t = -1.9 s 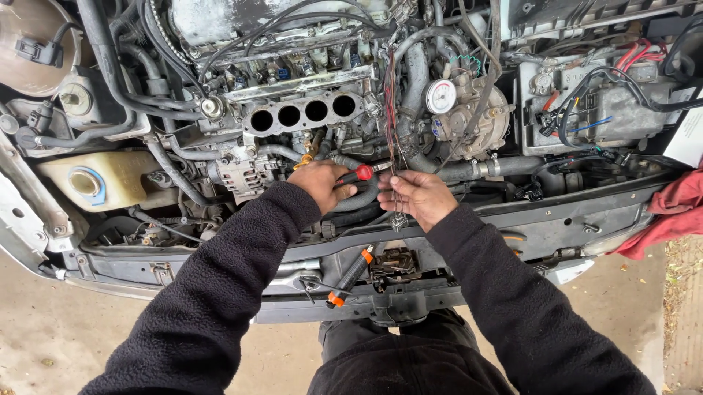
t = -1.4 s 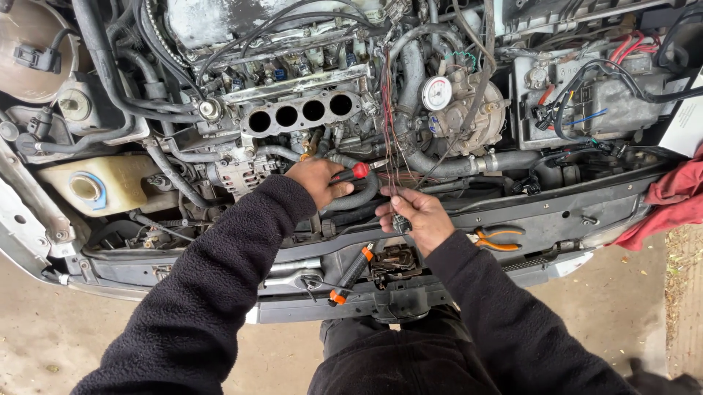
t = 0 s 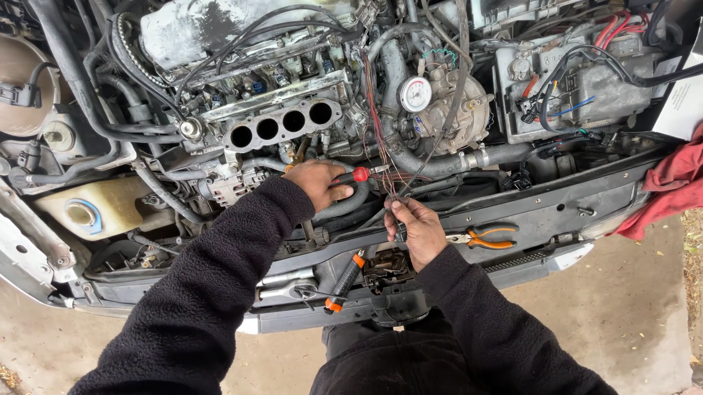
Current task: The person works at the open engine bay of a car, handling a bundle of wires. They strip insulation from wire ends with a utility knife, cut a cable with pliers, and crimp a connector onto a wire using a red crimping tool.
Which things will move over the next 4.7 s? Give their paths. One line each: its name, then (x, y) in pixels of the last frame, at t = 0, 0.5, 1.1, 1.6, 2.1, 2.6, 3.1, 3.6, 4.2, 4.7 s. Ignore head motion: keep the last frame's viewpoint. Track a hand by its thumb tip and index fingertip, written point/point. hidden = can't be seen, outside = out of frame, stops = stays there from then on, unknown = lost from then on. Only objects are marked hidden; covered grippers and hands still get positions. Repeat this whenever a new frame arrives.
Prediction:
red-handled cutting pliers: (359, 176) (360, 176) (359, 175) (359, 174) (359, 175) (356, 176) (355, 177) (334, 181) (342, 258) (330, 277)
black connector with thin wires: (400, 225) (398, 225) (398, 225) (398, 225) (399, 225) (400, 224) (399, 224) (403, 236) (408, 274) (405, 309)
left hand: (352, 192)/(337, 183) (352, 193)/(338, 184) (353, 192)/(345, 176) (354, 193)/(338, 186) (356, 192)/(345, 179) (342, 191)/(333, 187) (349, 192)/(331, 190) (334, 208)/(313, 199) (334, 287)/(324, 271) (343, 313)/(333, 287)
right hand: (395, 203)/(384, 207) (394, 205)/(384, 210) (394, 205)/(384, 211) (394, 204)/(384, 210) (395, 204)/(384, 209) (395, 202)/(384, 208) (395, 202)/(384, 207) (399, 216)/(389, 221) (399, 255)/(395, 248) (394, 292)/(387, 284)

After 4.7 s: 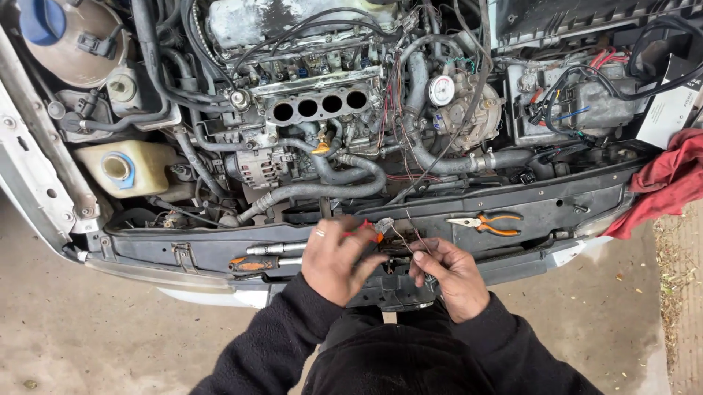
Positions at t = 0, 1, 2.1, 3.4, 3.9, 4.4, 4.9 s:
red-handled cutting pliers: (366, 230) (369, 252) stops
black connector with thin wires: (427, 272) (499, 372) outside outside outside outside outside
left hand: (378, 260)/(371, 234) outside/(399, 387) outside outside outside outside outside
right hand: (418, 256)/(411, 251) (461, 375)/(465, 360) outside outside outside outside outside

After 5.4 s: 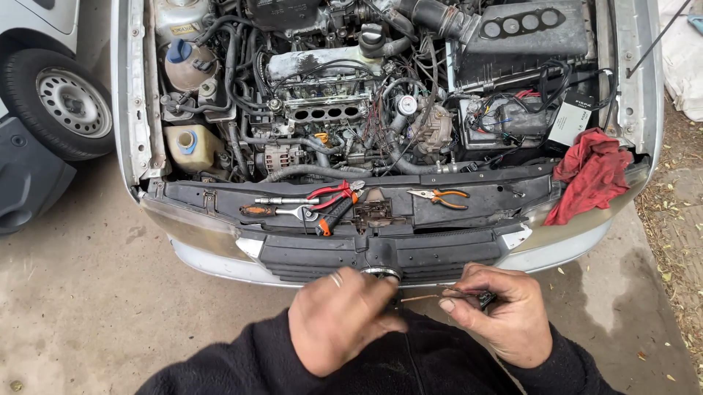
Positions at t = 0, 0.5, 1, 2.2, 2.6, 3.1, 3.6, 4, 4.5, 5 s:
red-handled cutting pliers: (338, 192) (338, 192) (338, 192) (338, 192) (346, 189) (337, 171) (365, 230) (366, 219) (383, 215) (388, 221)
black connector with thin wires: (470, 296) (459, 301) (444, 309) (434, 288) (428, 275) (434, 268) (428, 263) (425, 272) (410, 255) (409, 261)
left hand: (391, 310)/(385, 287) (399, 315)/(400, 277) (389, 299)/(391, 279) (296, 223)/(291, 219) (345, 216)/(336, 203) (344, 211)/(327, 213) (373, 276)/(367, 260) (381, 271)/(374, 259) (409, 271)/(403, 259) (408, 281)/(397, 272)
right hand: (445, 306)/(455, 298) (430, 311)/(434, 299) (427, 306)/(419, 294) (430, 276)/(424, 276) (422, 259)/(416, 261) (424, 243)/(416, 245) (416, 246)/(411, 242) (424, 238)/(411, 236) (435, 218)/(427, 216) (428, 222)/(420, 221)

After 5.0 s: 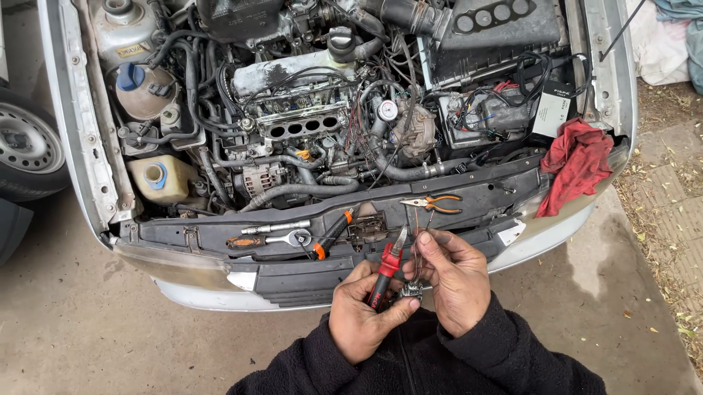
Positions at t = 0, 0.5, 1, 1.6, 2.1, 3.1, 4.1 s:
red-handled cutting pliers: (390, 263) (378, 272) (375, 266) (378, 271) (381, 270) (386, 278) (378, 272)
black connector with thin wires: (413, 283) (430, 273) (442, 264) (440, 265) (437, 265) (426, 248) (449, 273)
left hand: (415, 306)/(402, 296) (384, 298)/(370, 273) (378, 295)/(359, 269) (387, 298)/(372, 279) (392, 300)/(378, 277) (397, 306)/(382, 293) (383, 301)/(363, 280)
right hand: (428, 239)/(418, 237) (418, 250)/(413, 241) (416, 254)/(419, 235) (416, 252)/(418, 233) (419, 251)/(422, 239) (420, 258)/(427, 246) (422, 259)/(425, 248)

